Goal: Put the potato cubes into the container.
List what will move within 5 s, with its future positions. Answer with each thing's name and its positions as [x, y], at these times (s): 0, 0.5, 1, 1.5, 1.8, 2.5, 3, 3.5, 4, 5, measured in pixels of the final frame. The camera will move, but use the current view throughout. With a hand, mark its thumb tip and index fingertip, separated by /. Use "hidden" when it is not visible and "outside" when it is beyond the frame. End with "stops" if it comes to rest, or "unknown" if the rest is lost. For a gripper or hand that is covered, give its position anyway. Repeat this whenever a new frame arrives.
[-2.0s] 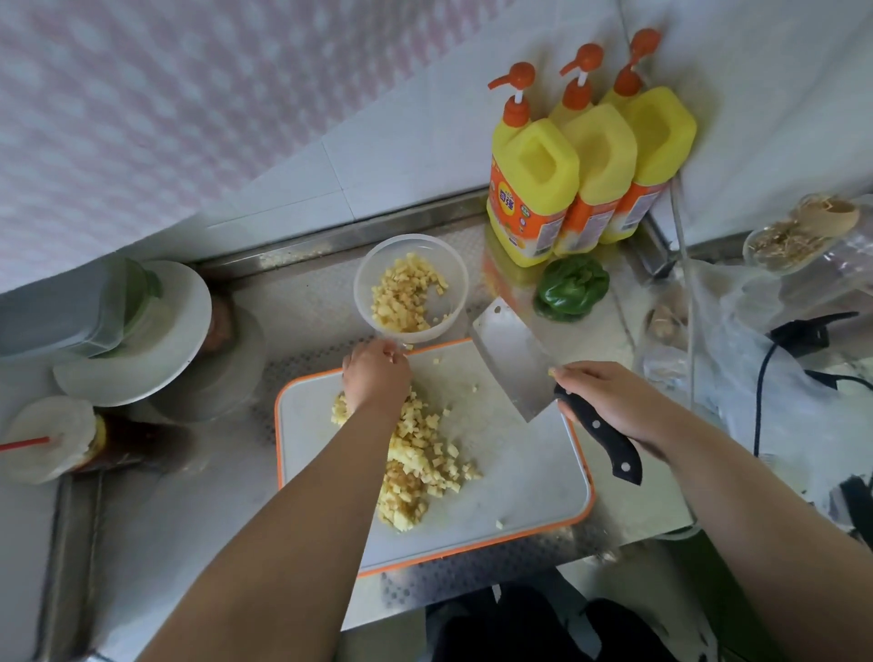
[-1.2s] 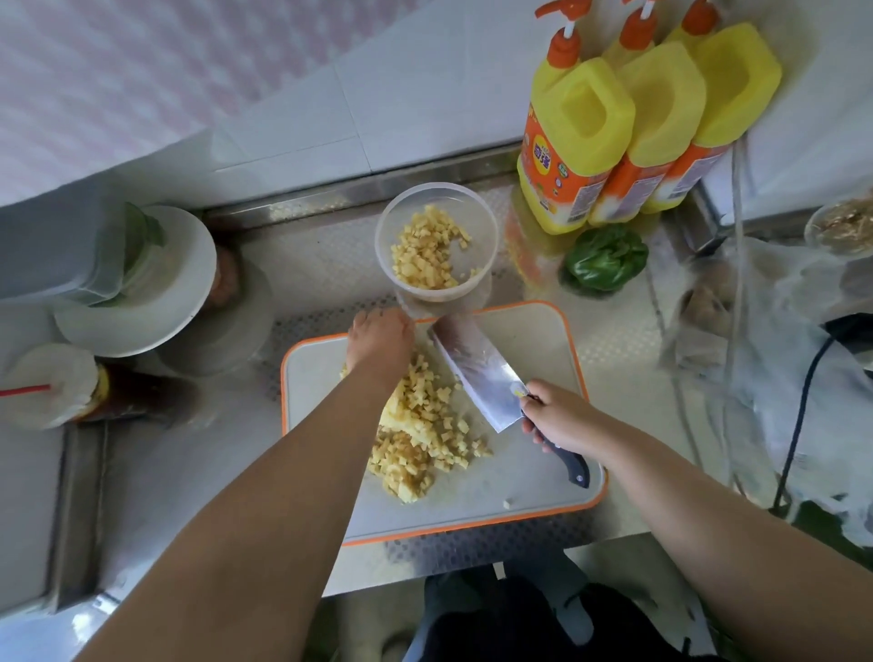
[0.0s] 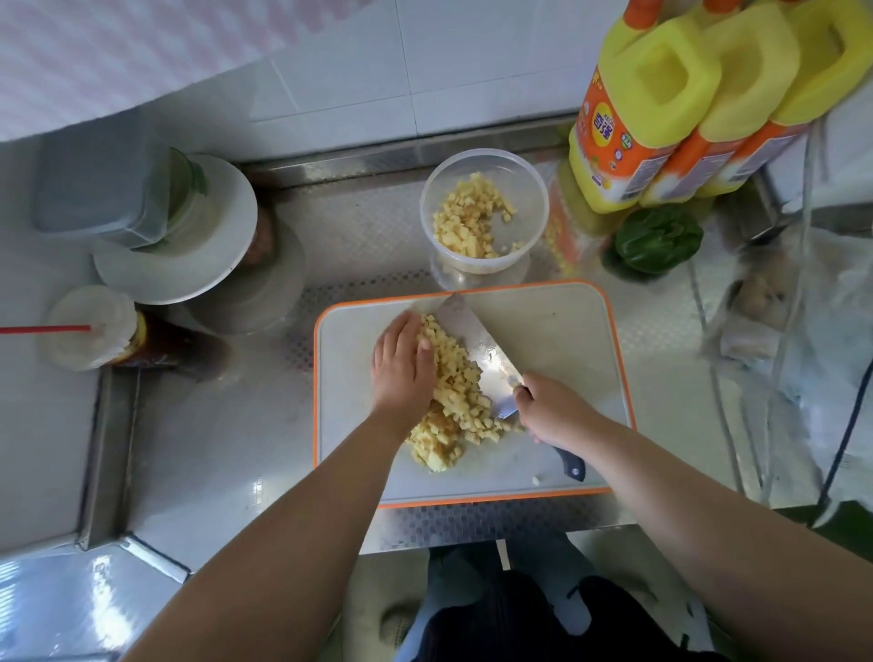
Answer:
cleaver with black handle: [505, 379] [507, 389] [566, 386] [612, 378] [601, 333] [516, 220] [527, 223] [528, 226] [557, 237] [599, 308]
scoop of diced potato: [453, 369] [459, 371] [517, 372] [568, 356] [557, 303] [481, 218] [484, 227] [476, 228] [468, 229] [468, 229]
left hand: [422, 338]/[415, 316] [410, 339]/[424, 334] [411, 339]/[418, 329] [469, 252]/[477, 258] [459, 265]/[466, 271] [486, 196]/[486, 177] [520, 199]/[509, 183] [515, 184]/[513, 164] [479, 188]/[469, 159] [461, 219]/[468, 186]
right hand: [517, 384]/[521, 400] [515, 397]/[520, 406] [576, 394]/[592, 403] [629, 389]/[636, 403] [611, 342]/[618, 351] [520, 210]/[512, 225] [539, 214]/[529, 220] [538, 215]/[536, 224] [572, 224]/[578, 244] [624, 311]/[630, 329]

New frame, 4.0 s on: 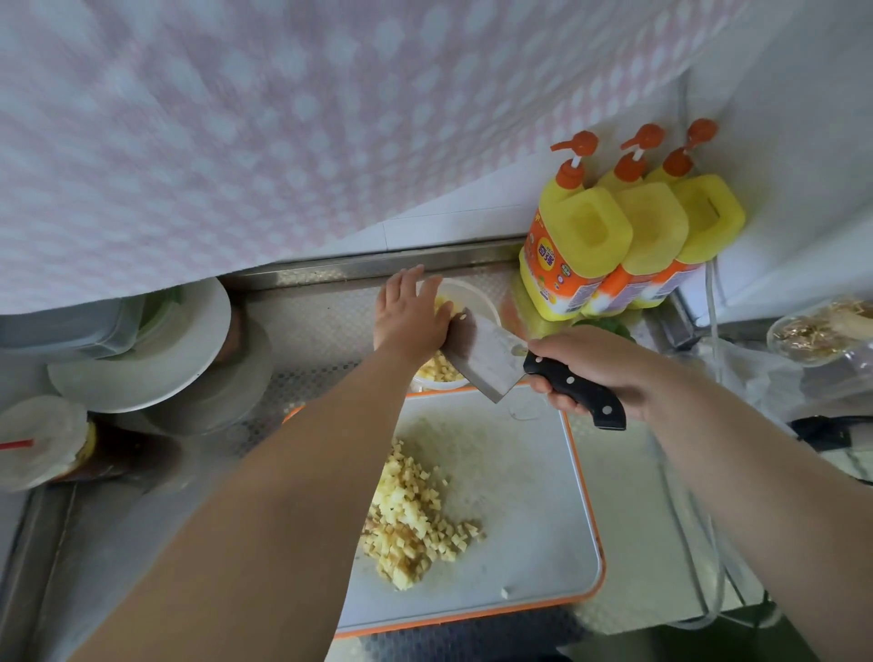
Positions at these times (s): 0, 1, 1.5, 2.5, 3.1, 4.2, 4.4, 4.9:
cleaver with black handle: [516, 360] [555, 421] [546, 498] [524, 570] [432, 539] [501, 500] [505, 490] [495, 409]
scoop of diced potato: [415, 525] [415, 525] [415, 525] [415, 525] [415, 510] [467, 485] [468, 479] [462, 395]
left hand: [445, 302]/[436, 275] [430, 333]/[435, 304] [389, 439]/[379, 406] [417, 515]/[397, 470] [402, 500]/[389, 453] [356, 484]/[377, 452] [351, 482]/[375, 454] [354, 450]/[376, 423]
right hand: [528, 349]/[533, 368] [578, 424]/[584, 442] [563, 508]/[570, 523] [533, 587]/[558, 608] [430, 541]/[436, 566] [515, 507]/[514, 519] [516, 497]/[515, 510] [498, 422]/[496, 430]

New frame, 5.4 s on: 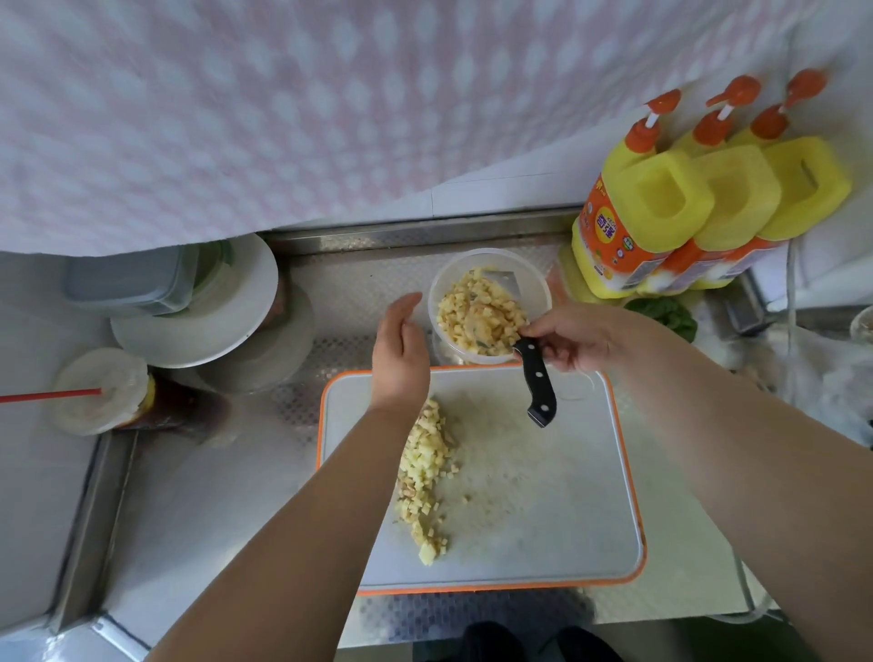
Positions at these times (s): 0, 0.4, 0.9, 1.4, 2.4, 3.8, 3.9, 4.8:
cleaver with black handle: [518, 336] [512, 331] [519, 337] [521, 336] [535, 342] [560, 315] [566, 315] [621, 334]
left hand: [406, 324]/[422, 299] [474, 292]/[488, 276] [520, 298]/[537, 282] [520, 295]/[535, 287] [525, 300]/[534, 283] [539, 286]/[545, 252] [539, 282]/[553, 255] [504, 287]/[492, 279]
right hand: [517, 336]/[516, 347] [510, 333]/[508, 342] [511, 330]/[509, 339] [521, 330]/[518, 341] [544, 358]/[529, 348] [574, 314]/[564, 318] [580, 316]/[569, 318] [644, 351]/[634, 342]

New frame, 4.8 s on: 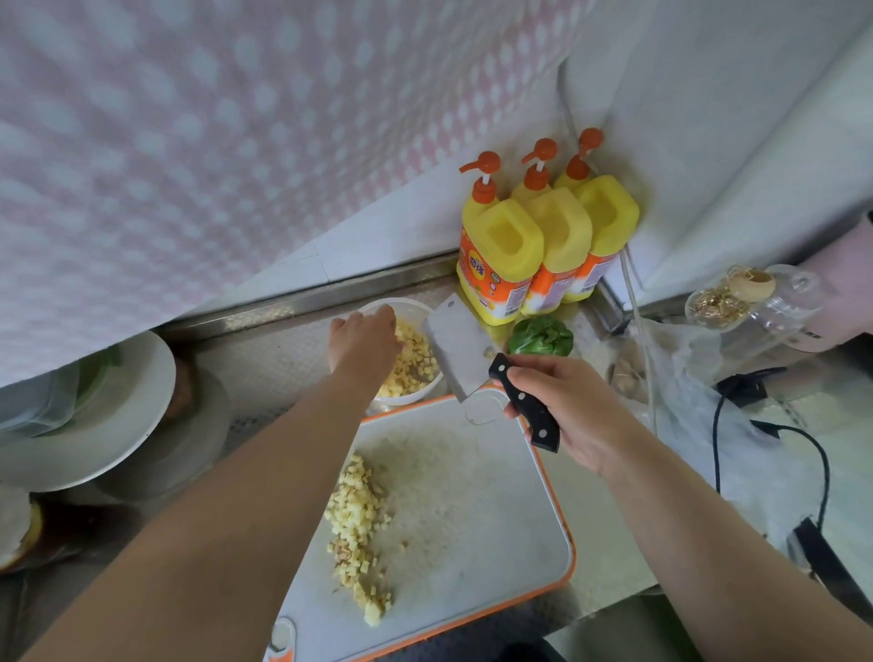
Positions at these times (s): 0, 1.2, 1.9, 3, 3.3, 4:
cleaver with black handle: [486, 360] [475, 486] [415, 494] [450, 489] [452, 475] [457, 376]
scoop of diced potato: [353, 508] [353, 508] [363, 520] [405, 475] [409, 462] [427, 346]
left hand: [401, 335]/[389, 330] [374, 488]/[374, 461] [346, 514]/[329, 487] [313, 509]/[324, 480] [312, 487]/[324, 461] [448, 347]/[437, 325]
right hand: [507, 371]/[496, 366] [496, 496]/[516, 515] [432, 496]/[459, 502] [467, 481]/[478, 506] [470, 467]/[482, 492] [463, 355]/[464, 379]

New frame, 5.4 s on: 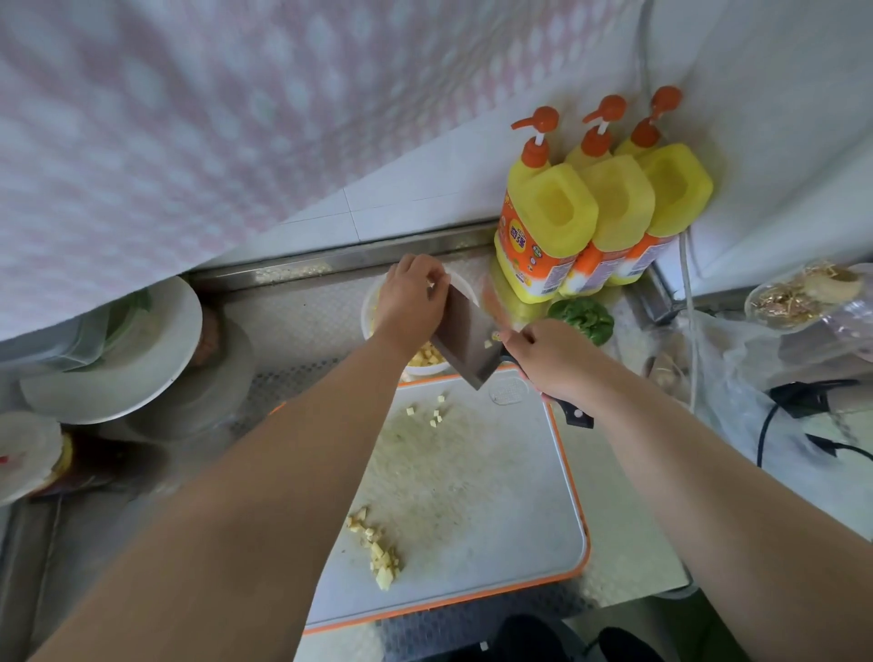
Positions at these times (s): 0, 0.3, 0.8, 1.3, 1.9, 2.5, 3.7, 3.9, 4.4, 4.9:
cleaver with black handle: [491, 347] [503, 338] [471, 302] [506, 326] [506, 447] [449, 531] [464, 504] [452, 532] [454, 548] [472, 457]
small clump of diced potato: [378, 551] [378, 551] [378, 551] [378, 551] [378, 551] [378, 551] [385, 530] [380, 523] [409, 516] [432, 420]
left hand: [440, 277]/[439, 277] [409, 297]/[408, 297] [462, 294]/[452, 301] [390, 310]/[393, 290] [354, 411]/[349, 392] [339, 524]/[340, 476] [357, 527]/[347, 495] [372, 518]/[361, 489] [372, 491]/[378, 465] [406, 385]/[404, 364]
right hand: [510, 326]/[522, 361] [519, 320]/[538, 360] [485, 292]/[492, 327] [518, 327]/[540, 365] [534, 473]/[529, 457] [485, 550]/[474, 538] [486, 514]/[489, 527] [470, 538]/[475, 554] [466, 555]/[473, 565] [486, 468]/[494, 481]

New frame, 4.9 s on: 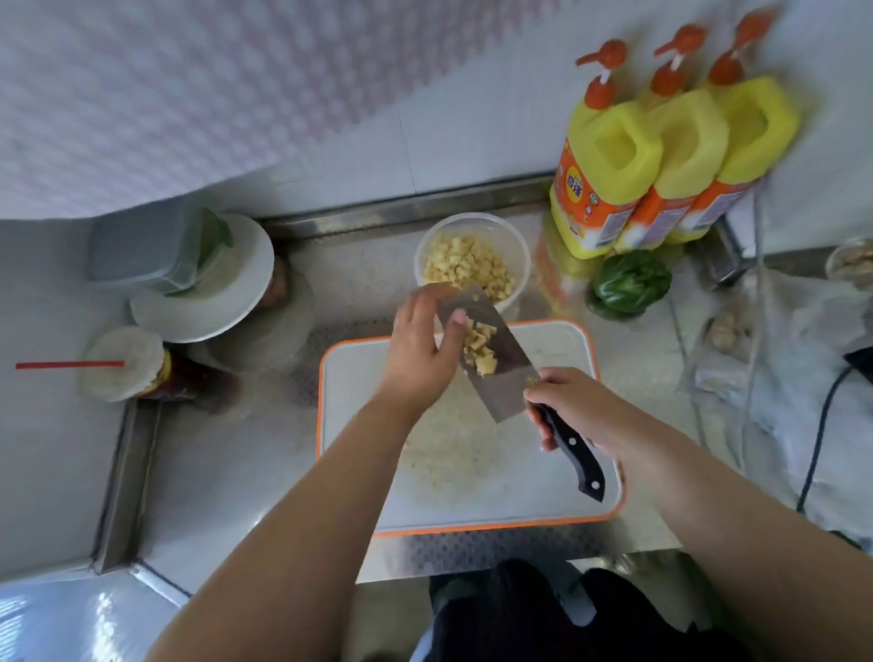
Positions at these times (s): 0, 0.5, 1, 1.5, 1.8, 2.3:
cleaver with black handle: [516, 385] [532, 284] [557, 262] [566, 265] [570, 314] [573, 393]
left hand: [456, 311]/[455, 295] [518, 241]/[509, 239] [466, 233]/[466, 235] [478, 245]/[479, 239] [464, 255]/[468, 252] [454, 273]/[460, 270]
right hand: [528, 397]/[535, 408] [542, 293]/[538, 293] [572, 277]/[572, 279] [574, 274]/[580, 284] [601, 351]/[589, 332] [589, 422]/[592, 404]

